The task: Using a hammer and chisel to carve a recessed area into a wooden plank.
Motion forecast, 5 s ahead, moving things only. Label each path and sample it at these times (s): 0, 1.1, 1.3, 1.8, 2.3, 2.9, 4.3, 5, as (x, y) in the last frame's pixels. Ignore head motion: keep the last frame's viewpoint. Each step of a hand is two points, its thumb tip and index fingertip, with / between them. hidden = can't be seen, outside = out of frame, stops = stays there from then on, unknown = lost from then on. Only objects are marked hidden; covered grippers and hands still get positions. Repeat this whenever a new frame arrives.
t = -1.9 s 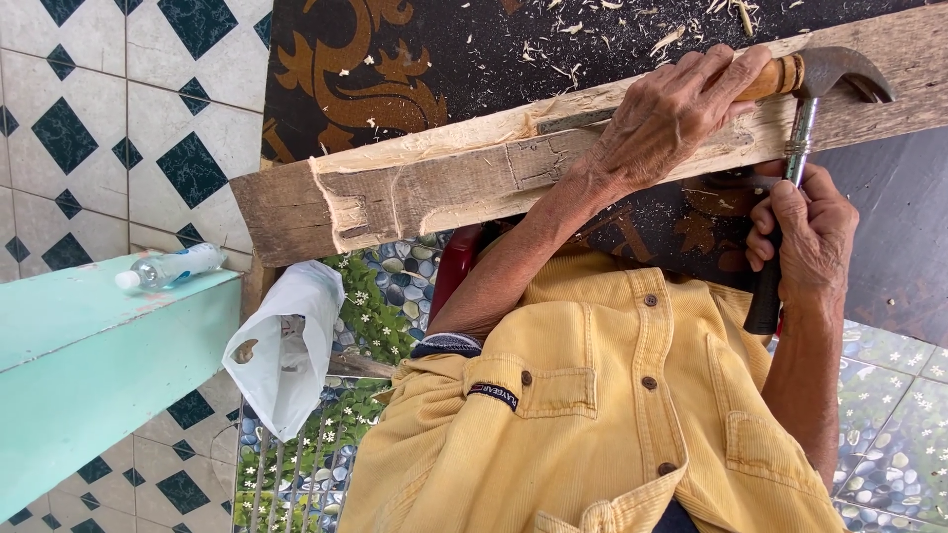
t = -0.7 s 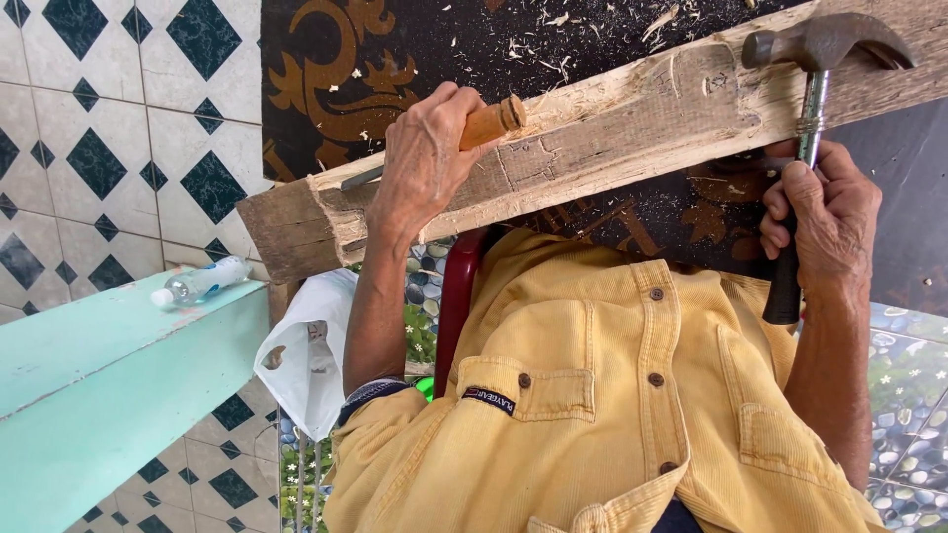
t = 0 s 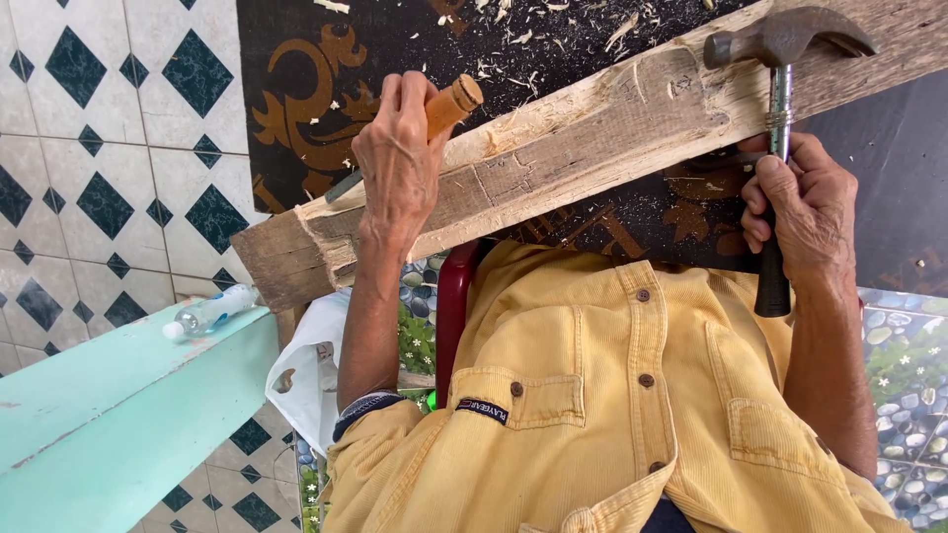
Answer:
wood-handled chisel: (403, 144) (751, 67) (760, 76) (673, 75) (622, 80) (626, 90) (621, 99) (614, 99)
claw hammer with black grip: (779, 145) (760, 149) (755, 150) (758, 144) (768, 139) (771, 141) (867, 123) (813, 141)
left hand: (447, 113)/(426, 101) (857, 48)/outside (879, 83)/outside (697, 35)/(753, 15) (651, 41)/(688, 14) (710, 66)/(690, 19) (698, 88)/(682, 36) (688, 86)/(668, 38)
right hand: (764, 153)/(750, 151) (751, 138)/(753, 159) (753, 142)/(765, 181) (746, 144)/(748, 158) (754, 149)/(757, 162) (757, 153)/(761, 166) (850, 144)/(829, 127) (803, 157)/(777, 150)

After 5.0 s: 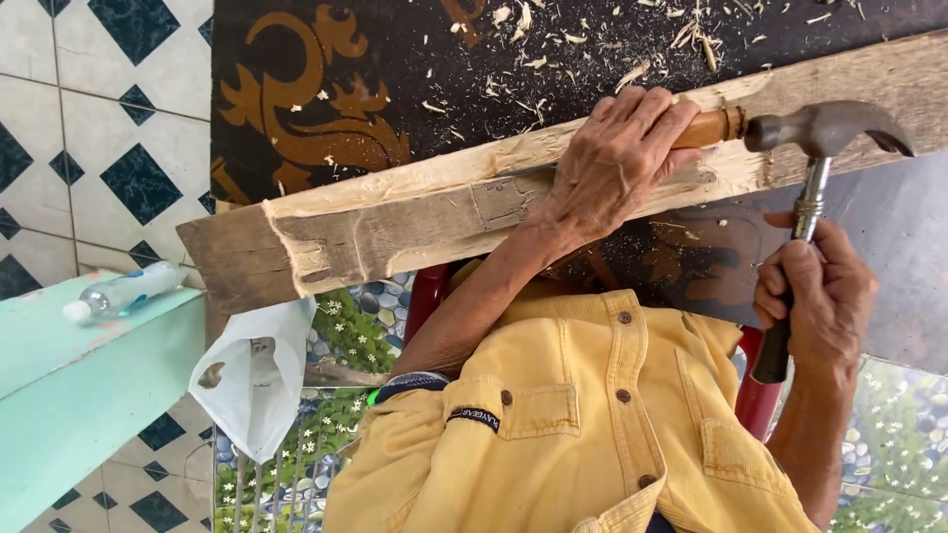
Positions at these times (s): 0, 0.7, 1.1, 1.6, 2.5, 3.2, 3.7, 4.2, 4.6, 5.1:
wood-handled chisel: (622, 147) (619, 147) (617, 146) (615, 148) (606, 151) stops
claw hammer with black grip: (804, 225) (824, 215) (796, 218) (829, 211) (821, 210) (782, 226) (836, 207) (815, 212) (815, 218) (772, 227)
right hand: (794, 238)/(769, 226) (813, 219)/(793, 210) (787, 228)/(767, 213) (817, 216)/(798, 203) (808, 221)/(789, 206) (772, 233)/(754, 222) (827, 210)/(804, 198) (803, 218)/(788, 208) (806, 225)/(790, 209) (762, 234)/(744, 220)

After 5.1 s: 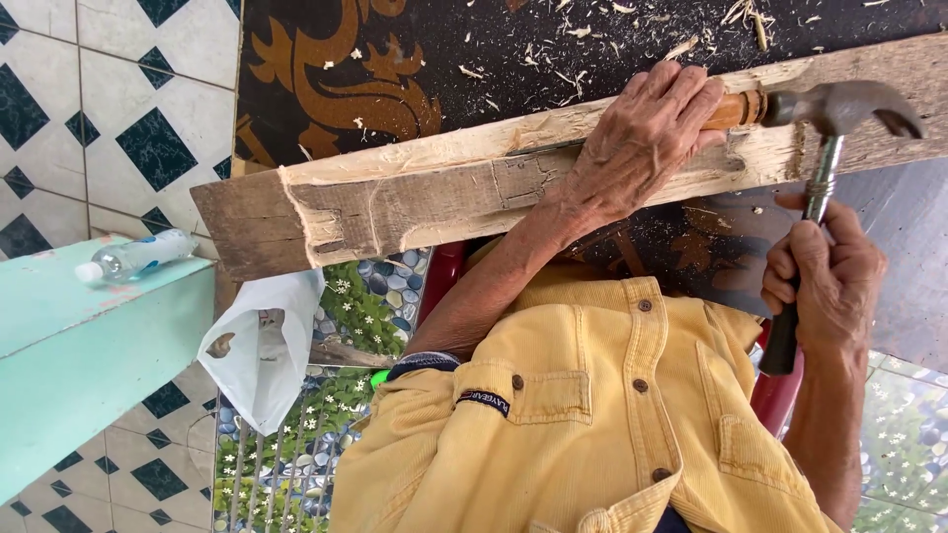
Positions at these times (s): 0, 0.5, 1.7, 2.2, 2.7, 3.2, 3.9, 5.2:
wood-handled chisel: (637, 130) (633, 130) (628, 133) (638, 130) (644, 134) (646, 104) (648, 132) (628, 125)
claw hammer with black grip: (813, 213) (806, 211) (791, 210) (782, 188) (789, 180) (788, 177) (786, 176) (906, 207)
left hand: (721, 129)/(714, 81) (721, 131)/(710, 83) (708, 135)/(709, 83) (731, 124)/(722, 81) (734, 134)/(730, 87) (735, 91)/(715, 45) (730, 147)/(726, 89) (719, 129)/(709, 78)
right hand: (802, 220)/(782, 206) (795, 221)/(777, 210) (781, 215)/(772, 205) (737, 197)/(803, 151) (743, 174)/(810, 137) (744, 176)/(803, 138) (744, 177)/(805, 135) (886, 210)/(940, 175)

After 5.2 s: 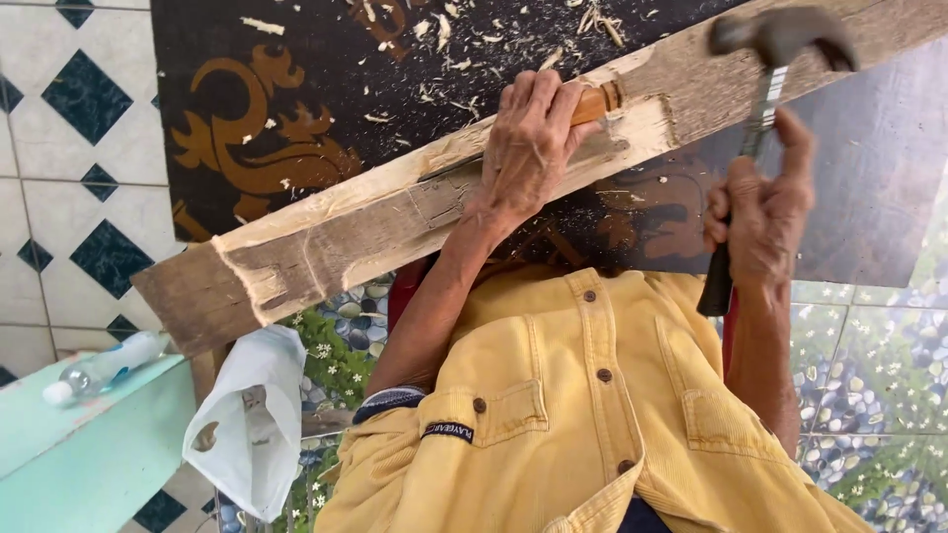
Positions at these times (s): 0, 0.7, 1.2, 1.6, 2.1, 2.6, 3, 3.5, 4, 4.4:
wood-handled chisel: (521, 138) (518, 136) (510, 138) (511, 135) (512, 136) (509, 138) (499, 143) (491, 148) (496, 142) (497, 142)
claw hammer with black grip: (749, 151) (706, 182) (738, 181) (701, 191) (725, 180) (736, 172) (744, 177) (748, 169) (690, 200) (770, 231)
left hand: (598, 123)/(574, 84) (590, 123)/(570, 76) (579, 127)/(566, 82) (583, 123)/(563, 80) (578, 120)/(563, 80) (578, 125)/(561, 86) (573, 126)/(554, 86) (572, 130)/(547, 90) (571, 133)/(553, 76) (292, 194)/(232, 162)
right hand: (736, 157)/(764, 118) (699, 184)/(711, 147) (725, 186)/(748, 149) (693, 198)/(704, 157) (716, 188)/(727, 153) (731, 170)/(747, 141) (738, 179)/(754, 139) (743, 167)/(763, 130) (678, 211)/(685, 164) (754, 238)/(776, 207)

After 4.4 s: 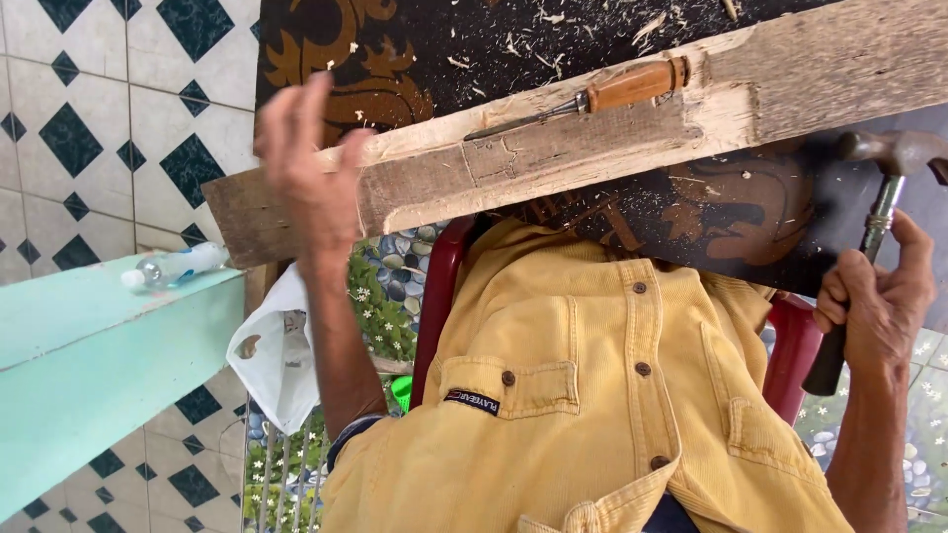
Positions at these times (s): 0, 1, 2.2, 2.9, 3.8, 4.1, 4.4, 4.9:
wood-handled chisel: (581, 102) (581, 102) (654, 70) (647, 74) (638, 85) (668, 90) (708, 118) (722, 62)
claw hammer with black grip: (867, 249) (861, 253) (867, 263) outside (929, 176) (871, 174) (867, 168) (867, 155)
long carved wooden plank: (575, 133) (638, 109) (647, 108) stops
left hand: (368, 124)/(321, 79) (285, 155)/(255, 144) (736, 71)/(736, 18) (727, 64)/(730, 23) (726, 83)/(723, 46) (733, 72)/(777, 68) (772, 111)/(813, 117) (820, 51)/outside
right hand: (845, 254)/(881, 223) (844, 250)/(869, 212) (860, 250)/(853, 234) outside (920, 166)/(898, 168) (860, 168)/(847, 170) (854, 162)/(846, 162) (859, 144)/(842, 154)

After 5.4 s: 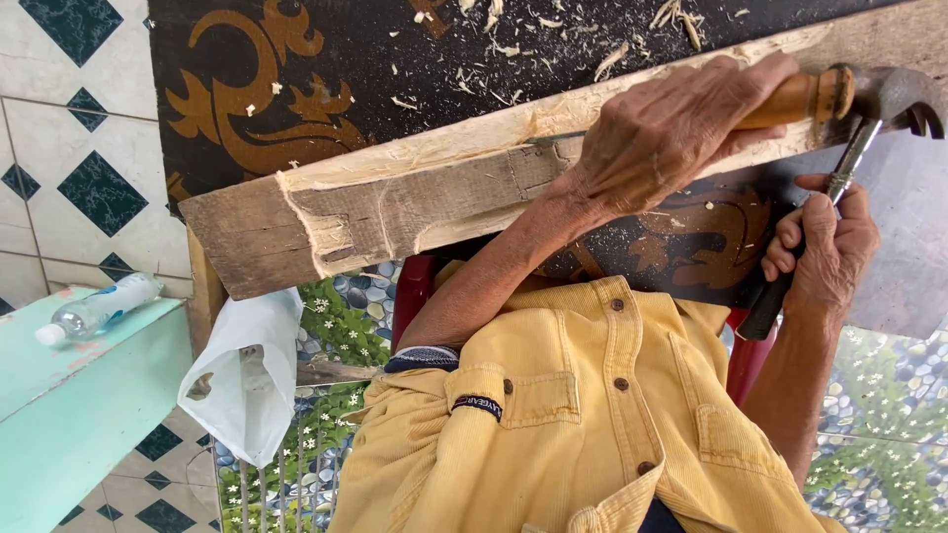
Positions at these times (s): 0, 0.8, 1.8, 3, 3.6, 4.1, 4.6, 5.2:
wood-handled chisel: (693, 114) (652, 113) (638, 112) (642, 73) hidden hidden (642, 140) (668, 90)
claw hammer with black grip: (829, 198) (865, 208) (911, 216) (792, 177) (795, 188) (792, 195) (790, 180) (789, 169)
left hand: (786, 120)/(788, 64) (734, 115)/(735, 61) (729, 110)/(725, 62) (739, 60)/(713, 8) unknown
right hand: (820, 191)/(804, 191) (855, 213)/(832, 209) (905, 211)/(886, 200) (761, 162)/(776, 186) (769, 171)/(780, 191) (767, 179)/(772, 192) (771, 168)/(771, 189) (769, 162)/(766, 178)

